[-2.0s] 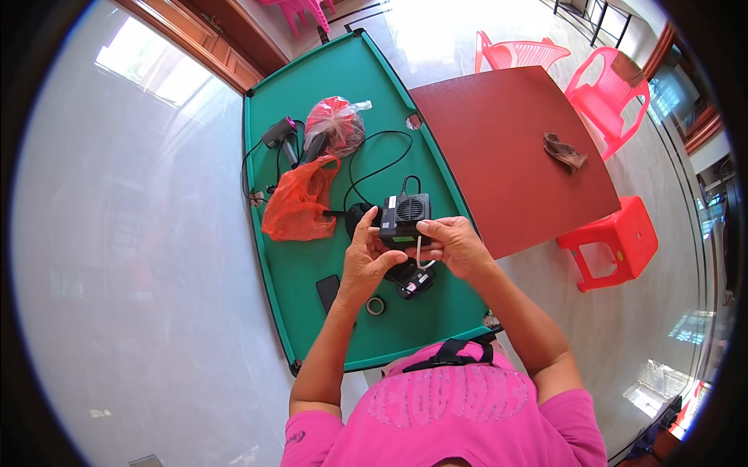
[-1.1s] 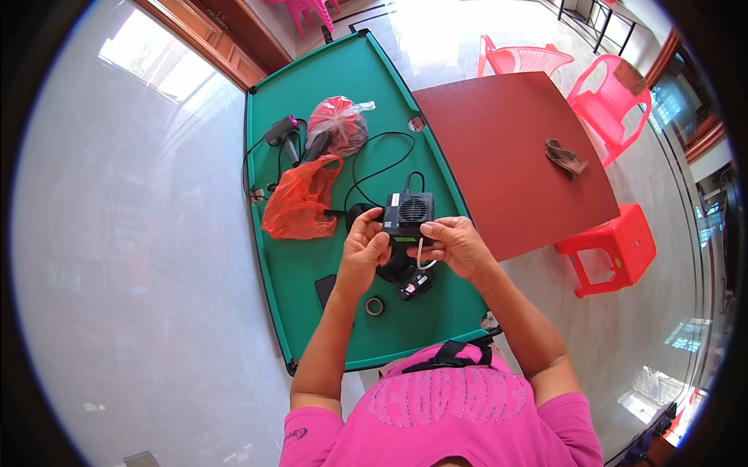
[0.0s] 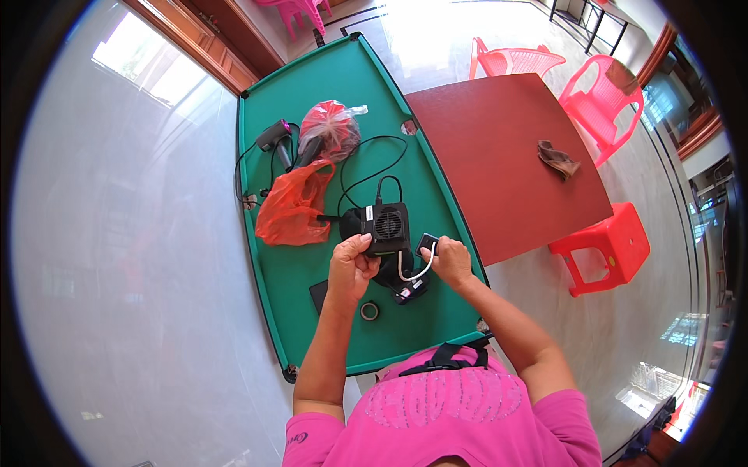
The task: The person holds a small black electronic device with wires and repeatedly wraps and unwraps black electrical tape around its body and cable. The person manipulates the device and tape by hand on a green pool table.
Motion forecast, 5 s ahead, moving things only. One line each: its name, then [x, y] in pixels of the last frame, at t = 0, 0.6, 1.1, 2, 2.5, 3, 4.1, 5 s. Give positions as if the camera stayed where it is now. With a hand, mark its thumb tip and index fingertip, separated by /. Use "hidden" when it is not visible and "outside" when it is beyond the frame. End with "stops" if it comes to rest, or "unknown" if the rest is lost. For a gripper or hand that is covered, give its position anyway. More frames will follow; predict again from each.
small black electronic device with fan grille and cables: [386, 228] [387, 229] [389, 227] [385, 224] [390, 226] [402, 233] [412, 207] [416, 205]
left hand: [365, 234]/[367, 246] [368, 235]/[368, 247] [369, 234]/[369, 245] [359, 231]/[367, 237] [364, 234]/[377, 234] [376, 238]/[387, 243] [428, 254]/[423, 250] [407, 252]/[404, 252]
right hand: [423, 251]/[441, 252] [433, 243]/[436, 250] [435, 242]/[440, 249] [445, 264]/[450, 261] [430, 224]/[424, 240] [420, 217]/[412, 232] [437, 193]/[426, 204] [440, 189]/[430, 204]

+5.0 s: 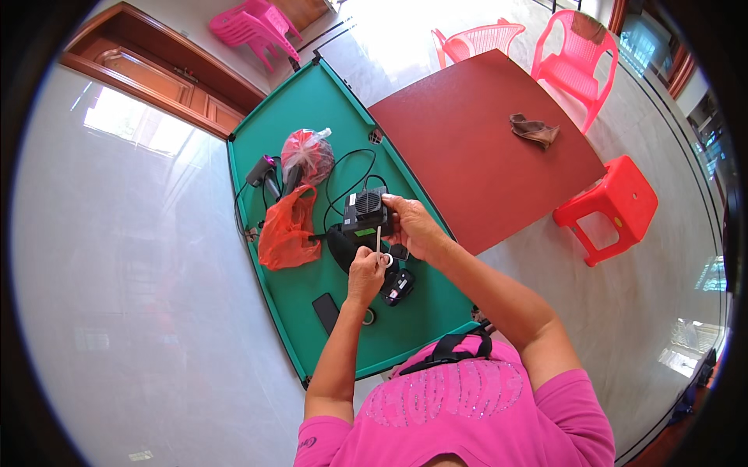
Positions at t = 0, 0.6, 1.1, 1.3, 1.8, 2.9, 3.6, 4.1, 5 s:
small black electronic device with fan grille and cables: [367, 214] [371, 212] [374, 210] [370, 213] [372, 210] [381, 214] [385, 214] stops
left hand: [383, 257]/[382, 257] [399, 244]/[401, 241] [394, 243]/[395, 238] [397, 242]/[395, 236] [399, 244]/[397, 237] [402, 247]/[396, 245] [403, 247]/[401, 240] [396, 246]/[396, 244] [405, 247]/[400, 249]
right hand: [387, 194]/[381, 210] [388, 194]/[385, 210] [392, 193]/[387, 207] [387, 194]/[382, 208] [389, 193]/[384, 211] [397, 197]/[395, 215] [401, 199]/[396, 214] stops

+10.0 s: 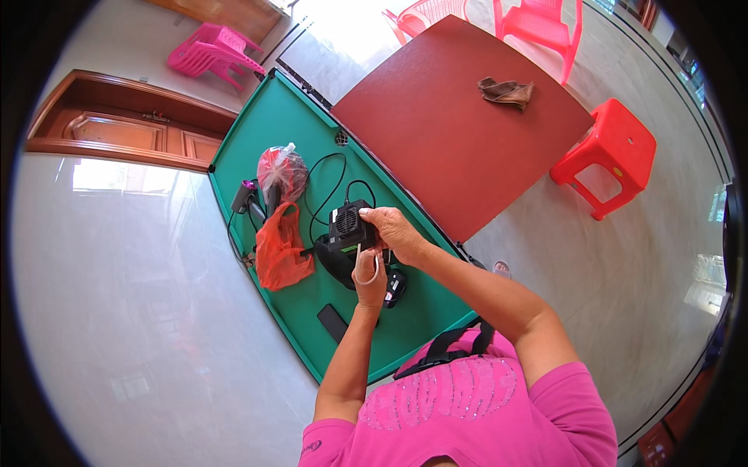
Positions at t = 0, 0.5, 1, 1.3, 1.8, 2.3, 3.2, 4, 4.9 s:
left hand: [380, 252]/[377, 248] [377, 250]/[377, 244] [388, 252]/[380, 247] [384, 247]/[383, 245] [386, 247]/[387, 247] [387, 248]/[389, 246] [392, 244]/[391, 243] [391, 243]/[390, 240] [342, 261]/[340, 256]
right hand: [365, 209]/[364, 227] [363, 211]/[364, 229] [365, 211]/[365, 226] [370, 209]/[369, 226] [371, 210]/[369, 225] [374, 212]/[374, 226] [377, 215]/[376, 228] [378, 214]/[379, 227] [381, 203]/[374, 217]

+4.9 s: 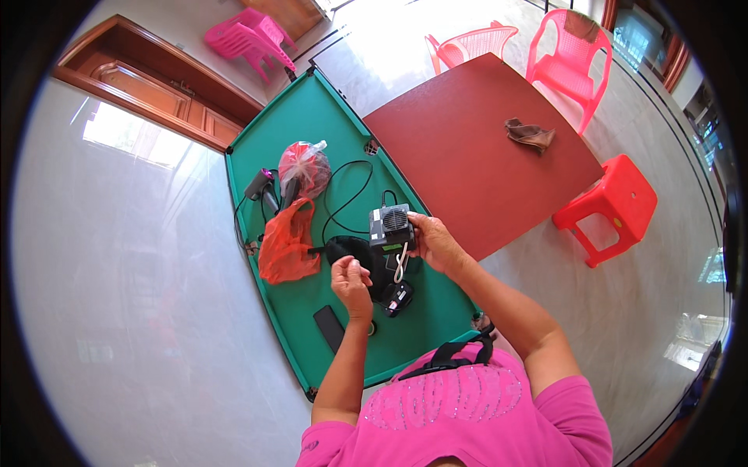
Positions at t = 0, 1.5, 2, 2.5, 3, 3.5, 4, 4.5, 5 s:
small black electronic device with fan grille and cables: [392, 228] [370, 225] [368, 226] [366, 225] [366, 225] [368, 225] [367, 226] [374, 229] [373, 227]
left hand: [359, 261]/[358, 256] [369, 239]/[358, 245] [367, 235]/[359, 245] [367, 236]/[358, 245] [368, 236]/[357, 245] [367, 238]/[357, 245] [368, 240]/[358, 245] [367, 248]/[353, 239] [384, 255]/[380, 257]
right hand: [411, 212]/[402, 224] [388, 219]/[379, 209] [384, 228]/[381, 211] [383, 229]/[380, 212] [383, 231]/[381, 210] [386, 235]/[383, 212] [387, 232]/[384, 214] [392, 224]/[384, 223] [390, 227]/[394, 215]

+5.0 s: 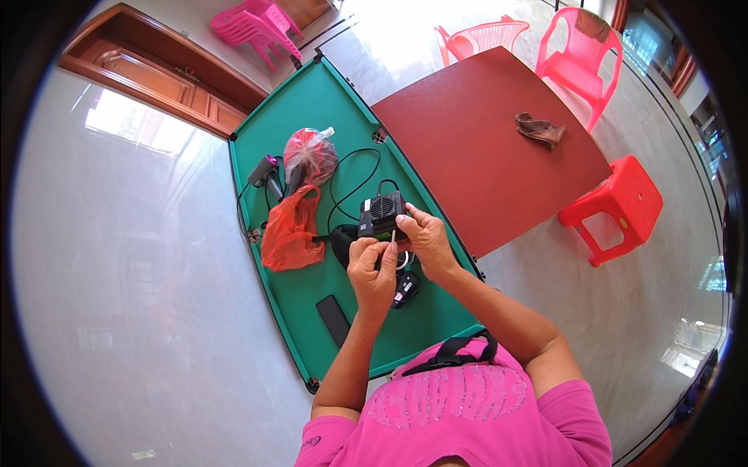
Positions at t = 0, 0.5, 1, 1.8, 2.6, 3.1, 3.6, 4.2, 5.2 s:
left hand: [394, 245]/[390, 247] [393, 243]/[391, 246] [389, 243]/[388, 244] [381, 235]/[365, 223] [374, 237]/[365, 224] [379, 236]/[366, 222] [376, 235]/[366, 222] [369, 231]/[367, 220] [357, 237]/[357, 230]
right hand: [401, 216]/[404, 204] [401, 216]/[404, 204] [401, 216]/[404, 203] [396, 227]/[400, 206] [399, 231]/[388, 220] [394, 236]/[387, 219] [399, 232]/[390, 222] [402, 223]/[391, 220] [417, 250]/[424, 249]

